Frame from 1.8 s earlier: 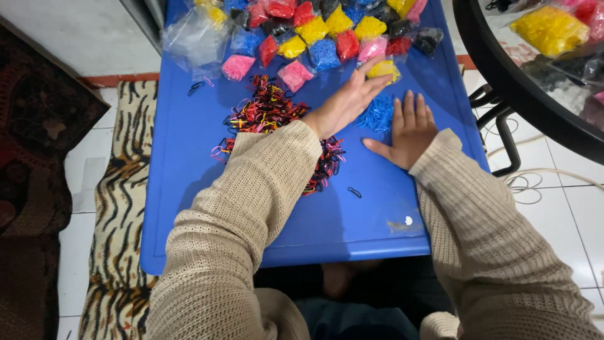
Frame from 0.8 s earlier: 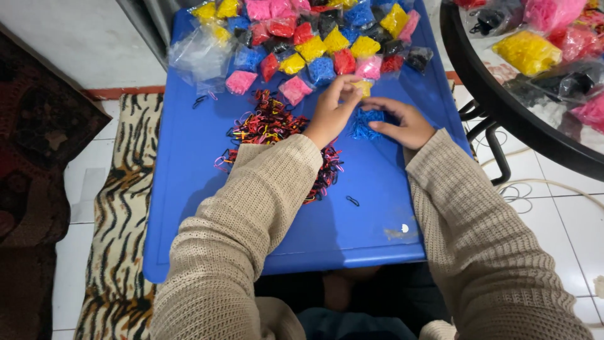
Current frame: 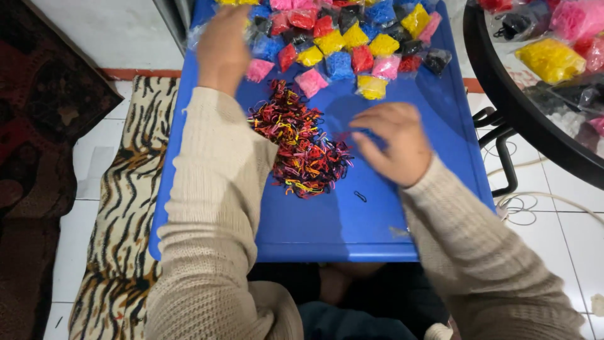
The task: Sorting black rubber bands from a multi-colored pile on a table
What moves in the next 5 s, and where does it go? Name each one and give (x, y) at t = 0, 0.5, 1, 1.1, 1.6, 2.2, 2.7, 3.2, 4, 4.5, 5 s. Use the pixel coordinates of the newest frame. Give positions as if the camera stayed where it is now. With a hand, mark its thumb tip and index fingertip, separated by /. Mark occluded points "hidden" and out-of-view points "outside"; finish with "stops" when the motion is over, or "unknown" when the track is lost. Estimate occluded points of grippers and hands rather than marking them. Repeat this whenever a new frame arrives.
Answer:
small clear plastic bag: hidden hidden hidden hidden hidden hidden hidden (383, 74) (401, 88) (391, 96) (389, 94)
stack of empty clear plastic bags: (200, 36) (216, 38) (226, 35) (225, 36) (225, 36) (226, 37) (236, 44) (222, 48) stops
left hand: (233, 50)/(252, 5) (225, 48)/(227, 41) (213, 22)/(205, 41) (210, 27)/(211, 39) (204, 28)/(201, 18) (203, 28)/(178, 2) outside (370, 81)/(367, 49) (395, 108)/(390, 101) (382, 95)/(377, 98) (380, 95)/(369, 70)
right hand: (353, 134)/(351, 128) (336, 138)/(334, 135) (345, 129)/(343, 128) (345, 129)/(344, 128) (344, 131)/(342, 131) (342, 133)/(339, 133) (348, 124)/(344, 119) (385, 96)/(376, 89) (387, 100)/(393, 104) (401, 93)/(402, 103) (400, 88)/(405, 85)

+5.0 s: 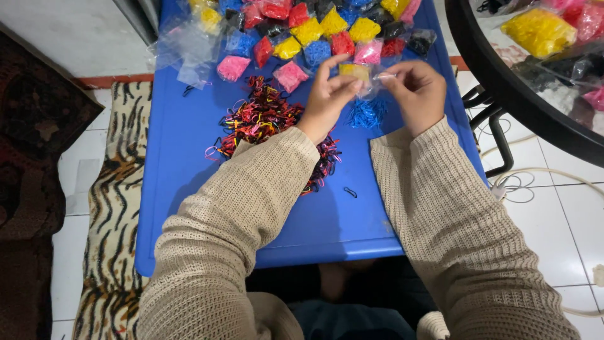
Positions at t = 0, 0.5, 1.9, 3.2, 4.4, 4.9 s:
bunch of blue rubber bands: (367, 112) (367, 112) (367, 112) (359, 110) (395, 69) (394, 52)
small clear plastic bag: (371, 83) (363, 81) (357, 99) (350, 80) (360, 90) (364, 98)
left hand: (361, 86)/(349, 59) (359, 83)/(354, 78) (362, 113)/(365, 71) (348, 88)/(342, 78) (349, 103)/(354, 86) (351, 107)/(357, 90)
right hand: (383, 75)/(387, 72) (376, 82)/(373, 64) (361, 110)/(357, 93) (368, 121)/(352, 115) (390, 87)/(390, 74) (380, 92)/(379, 76)

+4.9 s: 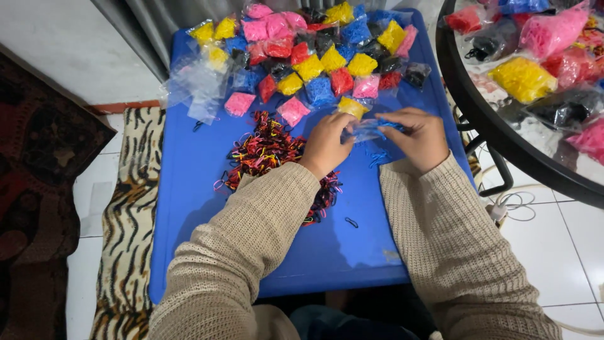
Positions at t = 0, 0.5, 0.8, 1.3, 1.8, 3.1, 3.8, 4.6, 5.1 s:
bunch of blue rubber bands: (385, 127) (373, 131) (368, 133) (364, 134) (364, 135) (344, 115) (332, 110) (331, 112) (336, 117)
small clear plastic bag: (364, 131) (364, 132) (365, 133) (363, 133) (364, 133) (346, 113) (334, 109) (333, 110) (340, 115)
left hand: (352, 140)/(357, 125) (353, 142)/(356, 125) (354, 144)/(358, 124) (355, 144)/(360, 123) (357, 144)/(362, 123) (364, 120)/(354, 111) (351, 111)/(342, 106) (350, 109)/(337, 102) (353, 116)/(344, 105)
right hand: (378, 129)/(377, 116) (380, 131)/(375, 129) (384, 131)/(379, 128) (384, 128)/(377, 109) (398, 125)/(377, 113) (375, 158)/(402, 116) (343, 163)/(340, 132) (366, 163)/(347, 149) (356, 144)/(347, 145)

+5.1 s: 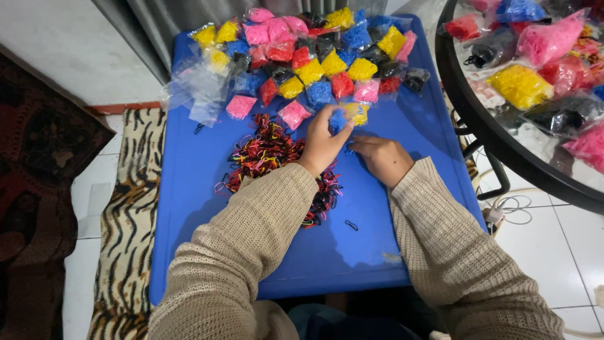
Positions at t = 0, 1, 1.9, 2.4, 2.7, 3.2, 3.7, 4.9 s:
bunch of blue rubber bands: (337, 121) (355, 136) (358, 138) (336, 114) stops
small clear plastic bag: (341, 119) (359, 136) (360, 138) (338, 112) (335, 110) stops
left hand: (353, 120)/(345, 109) (354, 144)/(356, 127) (358, 146)/(361, 126) (354, 116)/(347, 108) (350, 114)/(341, 107) (347, 112)/(340, 106) (348, 112)/(341, 107) (345, 110)/(342, 112)
right hand: (356, 148)/(347, 149) (379, 137)/(373, 130) (381, 137)/(378, 121) (384, 183)/(393, 144) (368, 160)/(377, 149) (344, 169)/(345, 162) (342, 161)/(334, 151) (366, 160)/(349, 154)

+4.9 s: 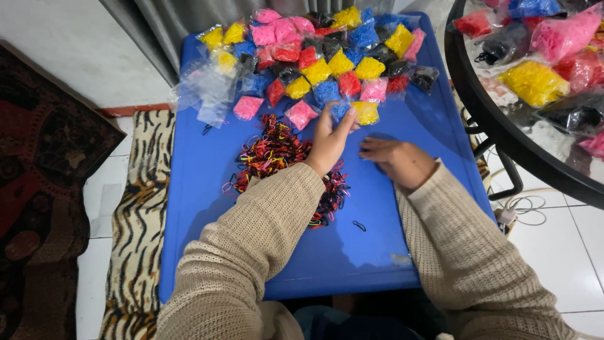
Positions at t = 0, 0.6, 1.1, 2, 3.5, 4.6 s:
bunch of blue rubber bands: (340, 111) (339, 111) (337, 112) (361, 133) (361, 130) (356, 125)
small clear plastic bag: (341, 110) (340, 110) (338, 111) (364, 130) (363, 129) (358, 123)
left hand: (353, 110)/(349, 111) (351, 109)/(348, 111) (350, 108)/(348, 111) (373, 138)/(368, 116) (372, 136)/(368, 118) (370, 127)/(361, 113)
right hand: (374, 160)/(357, 154) (383, 173)/(361, 160) (379, 160)/(375, 157) (402, 126)/(405, 120) (399, 144)/(400, 133) (384, 141)/(387, 137)

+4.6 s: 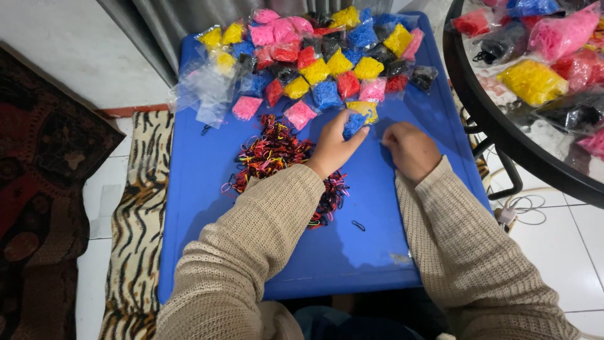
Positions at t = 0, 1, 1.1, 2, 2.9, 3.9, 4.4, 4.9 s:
bunch of blue rubber bands: (354, 126) (364, 138) (365, 138) (354, 126) (368, 144) (370, 142) (361, 130) (359, 140)
small clear plastic bag: (356, 124) (365, 137) (366, 137) (355, 124) (369, 143) (370, 140) (361, 127) (360, 138)
left hand: (368, 127)/(359, 114) (370, 145)/(372, 125) (370, 144)/(372, 125) (371, 128)/(363, 115) (380, 152)/(381, 129) (378, 153)/(380, 129) (373, 140)/(367, 117) (377, 147)/(380, 118)
right hand: (382, 141)/(385, 138) (381, 138)/(394, 123) (377, 145)/(389, 130) (388, 158)/(390, 157) (381, 148)/(382, 137) (387, 135)/(384, 126) (373, 148)/(371, 120) (370, 153)/(365, 137)

